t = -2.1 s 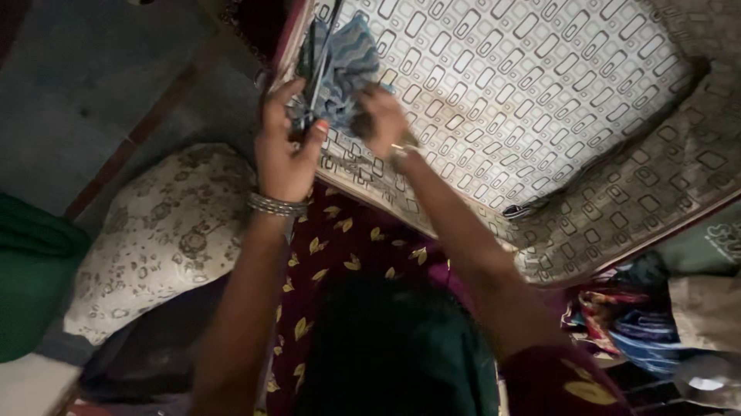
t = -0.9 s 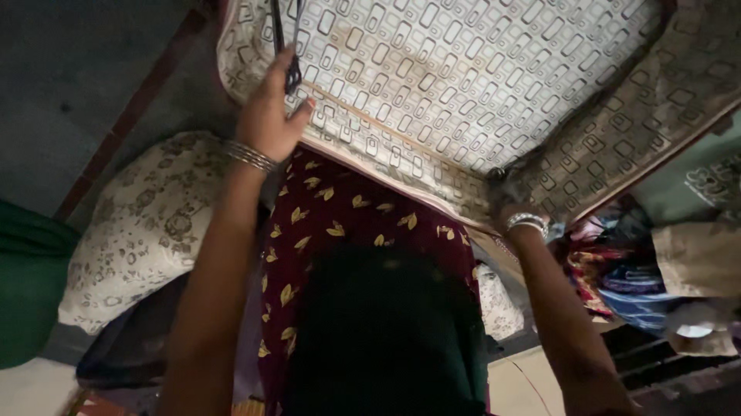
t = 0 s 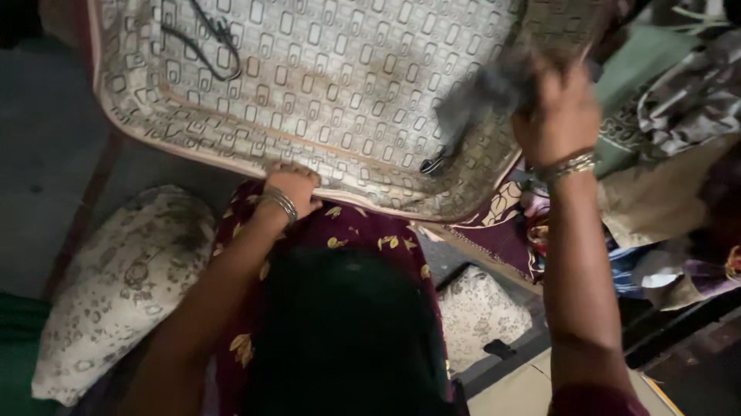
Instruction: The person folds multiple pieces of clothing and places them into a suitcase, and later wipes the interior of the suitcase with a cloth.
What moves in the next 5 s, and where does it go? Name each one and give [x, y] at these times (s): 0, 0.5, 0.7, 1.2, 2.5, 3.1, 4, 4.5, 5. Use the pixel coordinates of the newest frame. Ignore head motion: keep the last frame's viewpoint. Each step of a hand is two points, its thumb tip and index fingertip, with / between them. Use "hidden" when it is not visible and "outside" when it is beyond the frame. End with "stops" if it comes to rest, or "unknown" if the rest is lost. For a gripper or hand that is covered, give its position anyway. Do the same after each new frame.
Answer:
blue patterned cloth: [492, 90] [411, 199] [695, 31] [499, 120] outside outside outside outside outside
maroon suitcase with patterned lining: [336, 64] [340, 56] [334, 54] [325, 48] [346, 32] outside [303, 1] [302, 1] [328, 15]
left hand: [325, 211]/[314, 181] [321, 163]/[309, 153] [320, 170]/[311, 159] [327, 170]/[320, 159] outside outside outside outside outside
right hand: [522, 124]/[531, 84] [466, 196]/[449, 186] [636, 52]/[641, 42] [567, 160]/[561, 148] outside outside outside outside outside

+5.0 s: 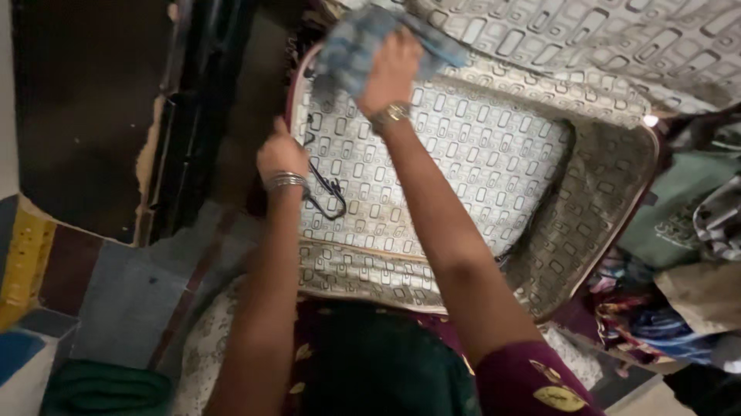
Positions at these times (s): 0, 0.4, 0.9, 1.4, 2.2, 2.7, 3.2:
blue patterned cloth: [370, 49] [495, 89] [536, 90] [316, 75] [335, 224] [357, 177] [380, 128]
maroon suitcase with patterned lining: [446, 173] [443, 179] [439, 171] [444, 174] [425, 207] stops
left hand: [294, 144]/[279, 121] [289, 142]/[277, 135] [289, 138]/[278, 126] [290, 135]/[272, 114] [270, 223]/[258, 205] [270, 230]/[260, 211] [270, 225]/[273, 219]
right hand: [369, 75]/[395, 49] [505, 112]/[524, 102] [495, 107]/[516, 106] [327, 72]/[339, 71] [330, 236]/[341, 223] unknown

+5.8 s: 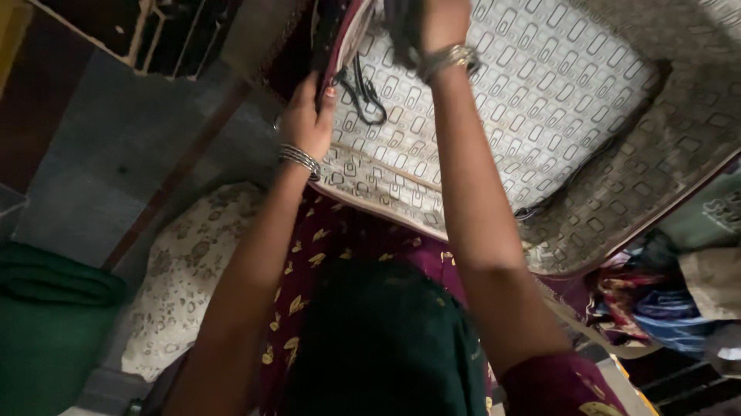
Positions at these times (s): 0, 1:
blue patterned cloth: [404, 32] [350, 128]
right hand: outside [340, 94]/[350, 95]

